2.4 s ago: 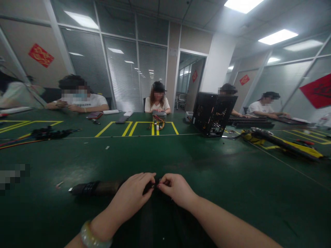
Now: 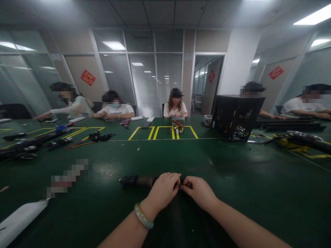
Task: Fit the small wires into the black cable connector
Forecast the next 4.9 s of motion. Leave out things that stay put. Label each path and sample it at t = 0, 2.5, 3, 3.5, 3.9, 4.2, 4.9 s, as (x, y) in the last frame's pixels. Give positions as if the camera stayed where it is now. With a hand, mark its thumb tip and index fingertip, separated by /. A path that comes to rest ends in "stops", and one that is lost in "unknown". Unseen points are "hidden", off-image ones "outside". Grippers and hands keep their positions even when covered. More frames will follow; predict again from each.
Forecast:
black tubular cable connector assembly: (153, 182) hidden hidden (286, 181) (178, 182) (147, 188) (152, 185)
left hand: (176, 186)/(179, 186) (188, 201)/(191, 184) (189, 200)/(192, 184) (189, 198)/(193, 181) (193, 197)/(195, 175) (180, 180)/(179, 168) (180, 186)/(179, 179)

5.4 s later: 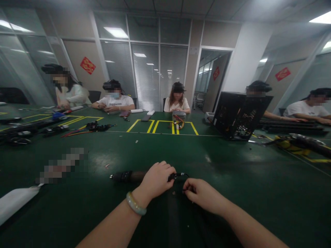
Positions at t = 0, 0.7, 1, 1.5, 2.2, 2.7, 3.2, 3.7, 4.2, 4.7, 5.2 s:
left hand: (174, 179)/(175, 176) (177, 182)/(176, 180) (177, 181)/(177, 181) stops
right hand: (186, 192)/(184, 193) (187, 184)/(187, 185) (186, 185)/(186, 186) (185, 186)/(185, 186) (185, 186)/(183, 186) (184, 186)/(182, 187) stops

